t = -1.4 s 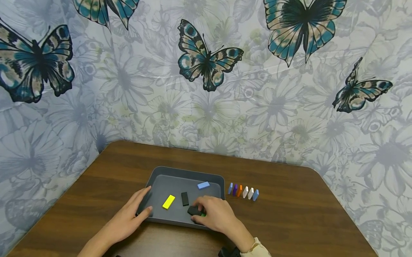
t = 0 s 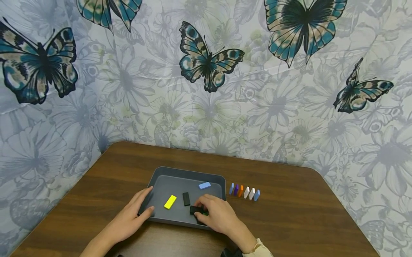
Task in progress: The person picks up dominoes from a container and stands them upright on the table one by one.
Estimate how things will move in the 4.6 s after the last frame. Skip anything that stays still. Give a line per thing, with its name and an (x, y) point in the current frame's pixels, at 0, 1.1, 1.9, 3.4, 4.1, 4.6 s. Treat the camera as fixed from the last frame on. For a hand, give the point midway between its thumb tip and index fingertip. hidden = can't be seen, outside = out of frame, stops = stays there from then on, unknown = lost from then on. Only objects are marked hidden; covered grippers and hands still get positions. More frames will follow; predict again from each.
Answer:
black domino: (196, 211) (200, 204) (216, 197) (230, 196) (229, 200) (229, 200)
right hand: (194, 213) (197, 207) (214, 201) (229, 199) (229, 202) (230, 204)

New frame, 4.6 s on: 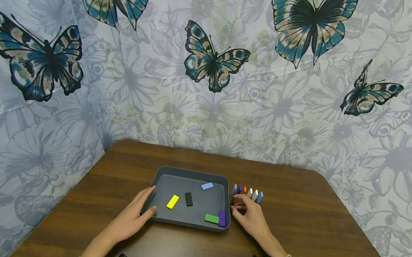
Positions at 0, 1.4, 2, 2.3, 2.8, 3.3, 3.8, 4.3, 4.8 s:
right hand: (233, 205) (233, 206) (234, 201) (235, 201) (228, 205) (213, 211) (205, 220) stops

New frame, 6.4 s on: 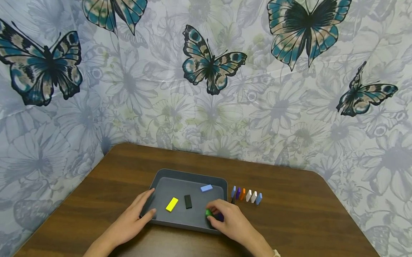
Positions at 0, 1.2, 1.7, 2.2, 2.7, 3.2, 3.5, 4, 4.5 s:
green domino: (209, 213) (217, 212) (227, 207) (232, 204) (238, 201) stops
right hand: (207, 217) (216, 215) (226, 210) (233, 205) (239, 202) stops

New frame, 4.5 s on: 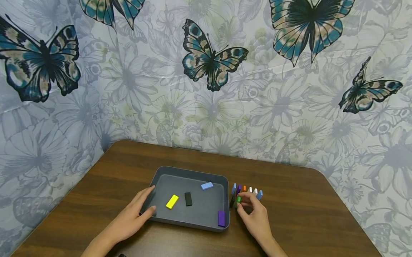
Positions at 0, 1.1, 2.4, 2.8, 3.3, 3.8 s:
right hand: (239, 202) (238, 202) (239, 200) (236, 197) (223, 197) (212, 197)

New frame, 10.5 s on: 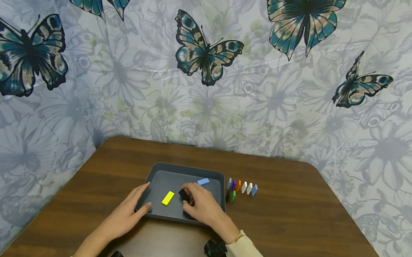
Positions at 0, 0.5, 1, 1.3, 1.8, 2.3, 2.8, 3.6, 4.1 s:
black domino: (184, 196) (184, 195) (186, 193) (187, 193) (191, 194) (198, 195) (203, 197) (217, 197) (227, 195)
right hand: (181, 197) (181, 196) (182, 195) (185, 195) (188, 196) (195, 197) (201, 200) (216, 199) (227, 197)

